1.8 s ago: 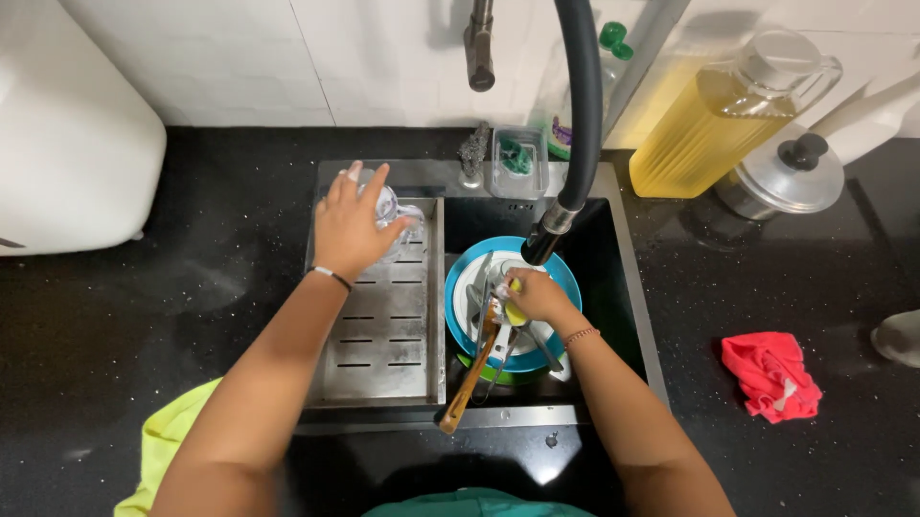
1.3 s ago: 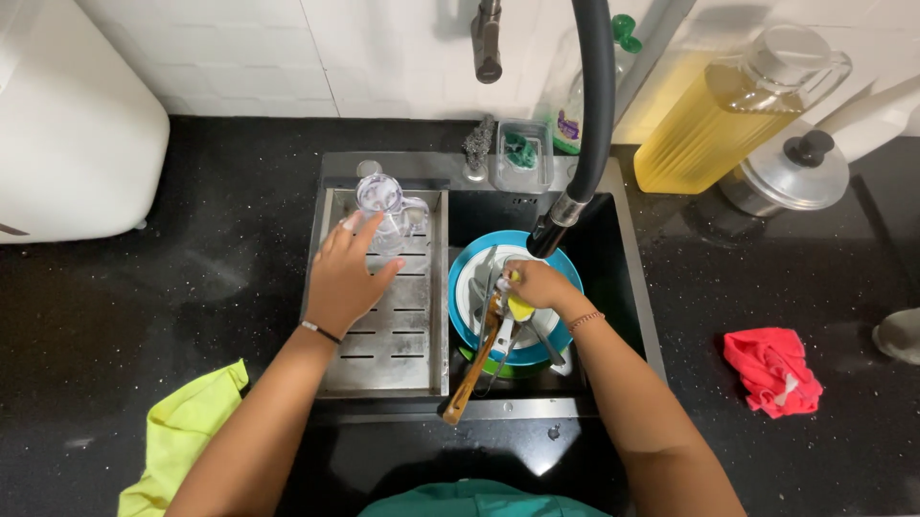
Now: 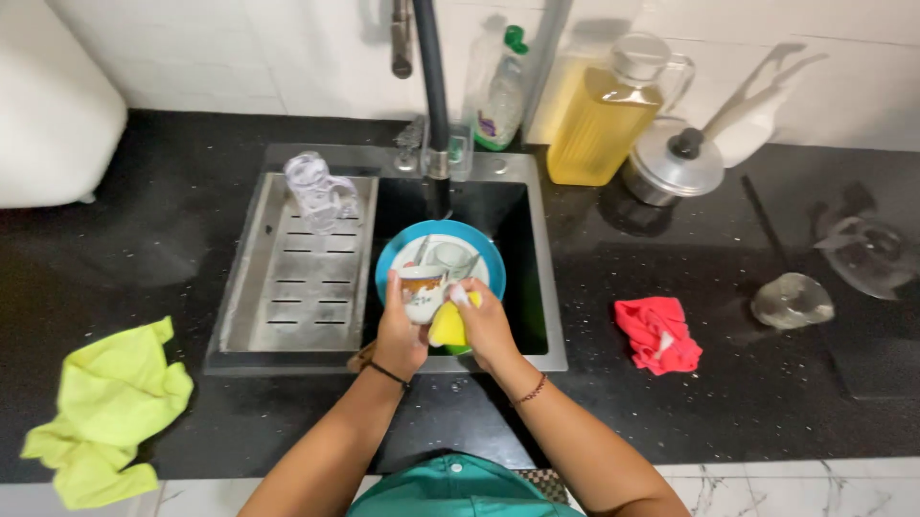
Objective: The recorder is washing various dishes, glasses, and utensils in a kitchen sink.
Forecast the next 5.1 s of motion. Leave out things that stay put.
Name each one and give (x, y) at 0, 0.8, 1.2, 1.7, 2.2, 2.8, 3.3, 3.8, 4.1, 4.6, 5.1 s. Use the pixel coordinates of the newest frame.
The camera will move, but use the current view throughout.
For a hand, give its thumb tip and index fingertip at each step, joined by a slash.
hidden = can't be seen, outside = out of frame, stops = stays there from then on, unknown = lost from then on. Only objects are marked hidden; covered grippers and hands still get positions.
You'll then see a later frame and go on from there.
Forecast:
yellow sponge: (450, 322) (783, 341) (782, 328) (572, 289) hidden hidden hidden hidden (506, 327) (451, 273) (442, 308)
smoky clear glass cup: (791, 302) (797, 300) (794, 298) (553, 259) (487, 311) (497, 341) hidden hidden hidden hidden hidden
left hand: (394, 270)/(426, 255) (403, 274)/(427, 261) (384, 277)/(408, 263) (378, 277)/(400, 260) (371, 280)/(394, 259) (375, 280)/(398, 261) (378, 281)/(396, 261) (381, 285)/(406, 268) (391, 290)/(410, 273) (424, 265)/(428, 249) (429, 269)/(435, 268)
right hand: (457, 287)/(452, 295) (785, 312)/(804, 302) (794, 306)/(800, 310) (560, 275)/(564, 267) (491, 327)/(497, 323) (507, 353)/(507, 352) (502, 353)/(510, 352) (506, 351)/(510, 352) (490, 325)/(499, 317) (463, 273)/(461, 258) (446, 330)/(429, 304)

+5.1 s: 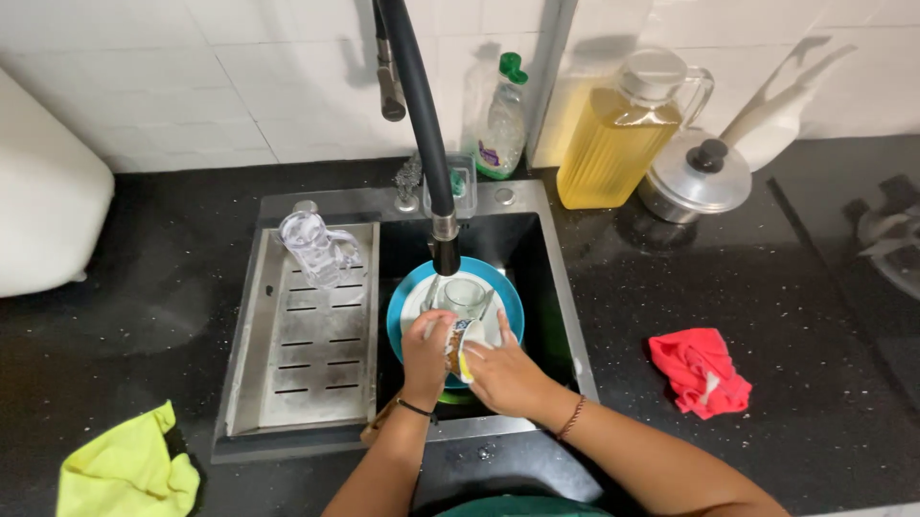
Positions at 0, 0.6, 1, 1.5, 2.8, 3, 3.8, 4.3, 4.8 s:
yellow sponge: (466, 362) (485, 337) (479, 371) (475, 370) (489, 343) (480, 372) (492, 346) (490, 370) (492, 372)
white patterned ceramic cup: (460, 345) (466, 336) (472, 359) (466, 356) stops
left hand: (448, 318)/(454, 316) (464, 332)/(462, 308) (469, 331)/(486, 334) (450, 322)/(463, 318) stops
right hand: (472, 385)/(451, 359) (472, 354)/(467, 329) (468, 400)/(464, 366) (488, 389)/(473, 367) (474, 365)/(459, 343) (491, 378)/(475, 355) (491, 352)/(479, 343) (493, 380)/(479, 368) (490, 379)/(477, 358)

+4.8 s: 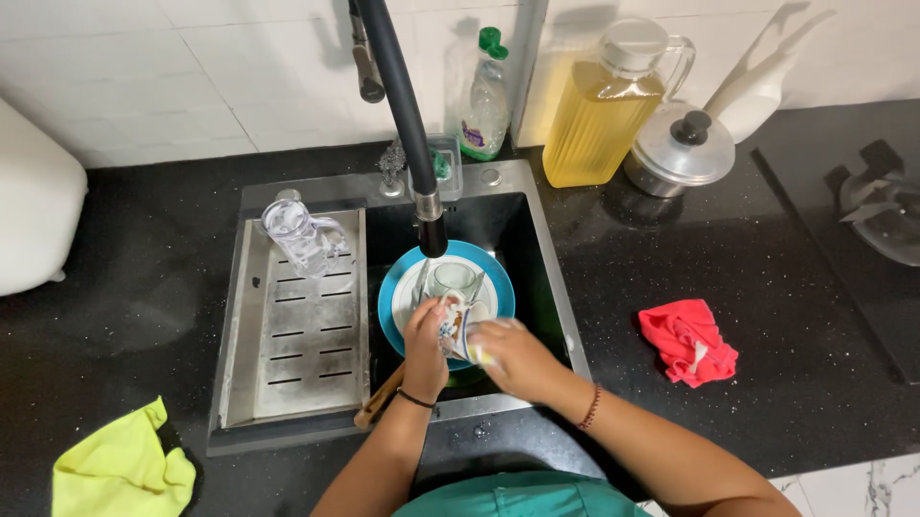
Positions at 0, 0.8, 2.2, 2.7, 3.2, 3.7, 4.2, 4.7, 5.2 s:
yellow sponge: (482, 350) (487, 304) (449, 335) (472, 321) (500, 305) (459, 332) (491, 311) (517, 267) (518, 294)
white patterned ceramic cup: (457, 330) (467, 333) (444, 326) (447, 323) (450, 330) (447, 322) (449, 324) (478, 307) (472, 308)
left hand: (440, 306)/(452, 300) (445, 303)/(457, 294) (414, 305)/(429, 302) (409, 304)/(429, 296) (412, 306)/(440, 296) (427, 312)/(449, 297) (428, 309)/(440, 294) (469, 320)/(459, 289) (461, 318)/(471, 301)
right hand: (481, 357)/(466, 337) (472, 338)/(461, 315) (429, 332)/(427, 306) (448, 324)/(446, 289) (469, 308)/(466, 296) (441, 329)/(448, 315) (470, 306)/(463, 289) (513, 263)/(504, 263) (506, 287)/(500, 271)

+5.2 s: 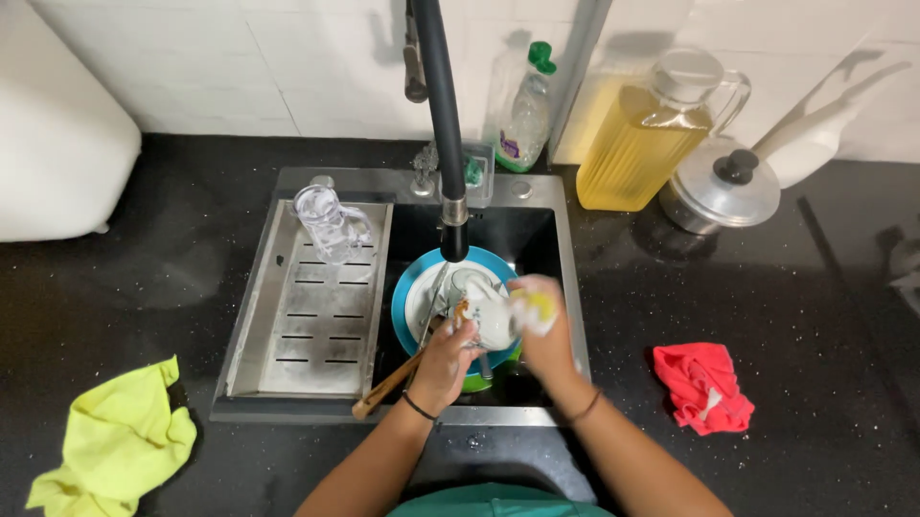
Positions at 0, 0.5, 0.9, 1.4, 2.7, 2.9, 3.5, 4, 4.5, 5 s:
yellow sponge: (535, 309) (485, 391) (464, 327) (401, 406) (392, 342) (388, 343) (400, 327) (395, 333) (387, 363) (484, 296)
white patterned ceramic cup: (486, 316) (462, 357) (458, 382) (393, 353) (381, 337) (387, 338) (369, 336) (355, 340) (338, 317) (330, 299)
left hand: (474, 324)/(486, 308) (436, 358)/(461, 328) (424, 376)/(451, 348) (349, 350)/(395, 345) (356, 341)/(378, 322) (375, 349)/(397, 344) (319, 331)/(362, 319) (306, 337)/(353, 316) (294, 321)/(339, 301) (345, 319)/(337, 318)
right hand: (524, 300)/(520, 283) (487, 379)/(473, 346) (462, 334)/(435, 323) (393, 401)/(376, 382) (385, 331)/(388, 311) (376, 348)/(377, 323) (394, 325)/(381, 313) (389, 336)/(379, 321) (392, 348)/(377, 343) (480, 301)/(486, 286)

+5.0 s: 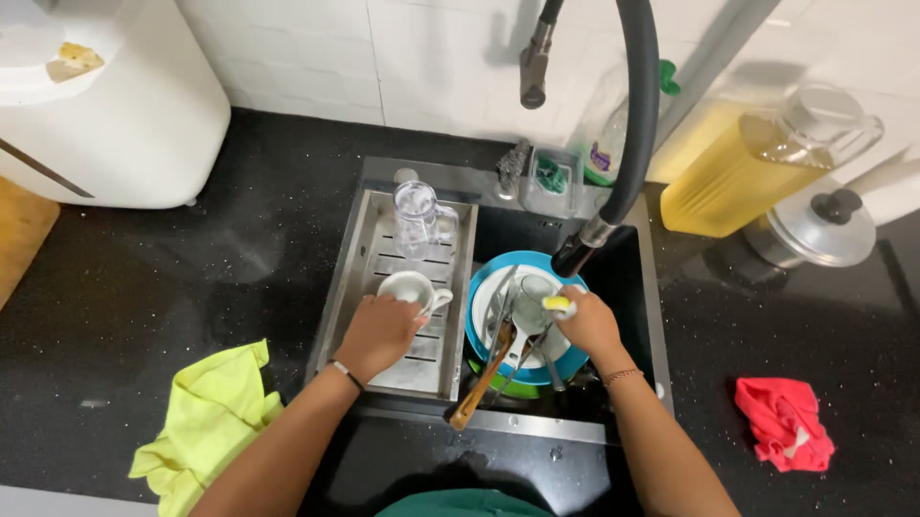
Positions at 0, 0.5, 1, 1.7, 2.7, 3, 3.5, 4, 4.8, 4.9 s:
yellow sponge: (556, 304) (532, 295) (527, 297) (553, 283) (574, 364) (642, 363) (568, 350) (577, 370) stops
white patterned ceramic cup: (407, 296) (418, 281) stops
clear drinking glass: (533, 303) (530, 297) (531, 295) (539, 281) (538, 342) (565, 347) (569, 344) (570, 356) (568, 357) (574, 361)
left hand: (427, 320)/(417, 316) (431, 305)/(424, 306) (435, 312)/(426, 303) (436, 314)/(426, 306) (532, 328)/(525, 306) (537, 321)/(567, 323) (557, 322)/(570, 310) (563, 326)/(578, 328) (560, 328)/(569, 327) (564, 328)/(577, 330)
right hand: (552, 310)/(559, 294) (540, 308)/(538, 289) (536, 307)/(530, 287) (556, 292)/(559, 279) (562, 350)/(557, 346) (644, 341)/(633, 346) (586, 378)/(565, 355) (571, 403)/(559, 371) (576, 399)/(571, 374) (575, 401)/(569, 376)

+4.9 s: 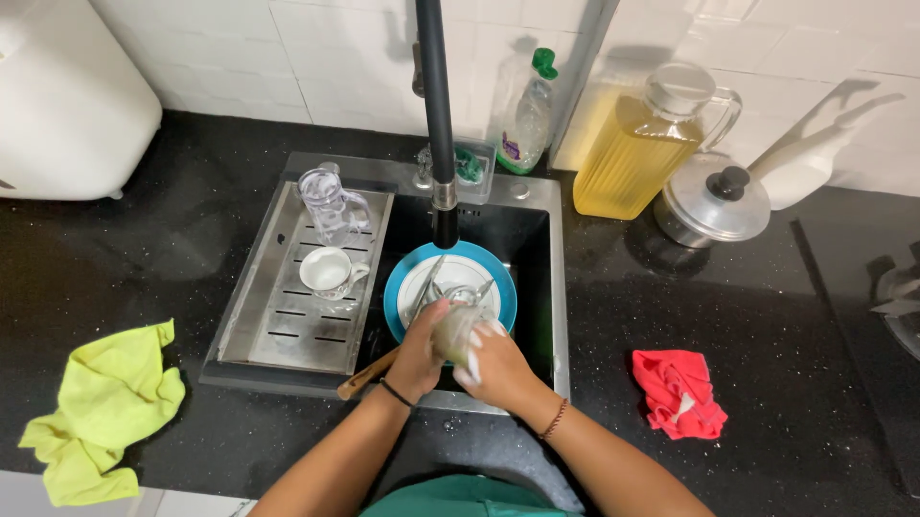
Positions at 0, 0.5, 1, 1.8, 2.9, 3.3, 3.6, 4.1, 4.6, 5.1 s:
yellow sponge: (456, 339) (448, 331) (463, 337) (465, 346) (465, 360) (483, 349) (485, 350) (522, 294) (471, 318) (475, 309)
clear drinking glass: (460, 335) (455, 328) (462, 335) (461, 337) (457, 337) (471, 339) (475, 335) (467, 328) (453, 313) (451, 322)
left hand: (444, 301)/(463, 306) (435, 298)/(458, 303) (447, 316)/(452, 301) (444, 308)/(463, 314) (447, 315)/(453, 303) (461, 323)/(461, 303) (467, 322)/(463, 300) (445, 295)/(471, 294) (424, 292)/(445, 290) (422, 293)/(441, 290)
right hand: (458, 371)/(451, 347) (467, 368)/(466, 348) (452, 372)/(448, 325) (477, 354)/(470, 342) (473, 377)/(460, 357) (487, 346)/(473, 334) (459, 367)/(463, 354) (497, 304)/(499, 293) (452, 315)/(452, 305) (453, 310)/(449, 296)

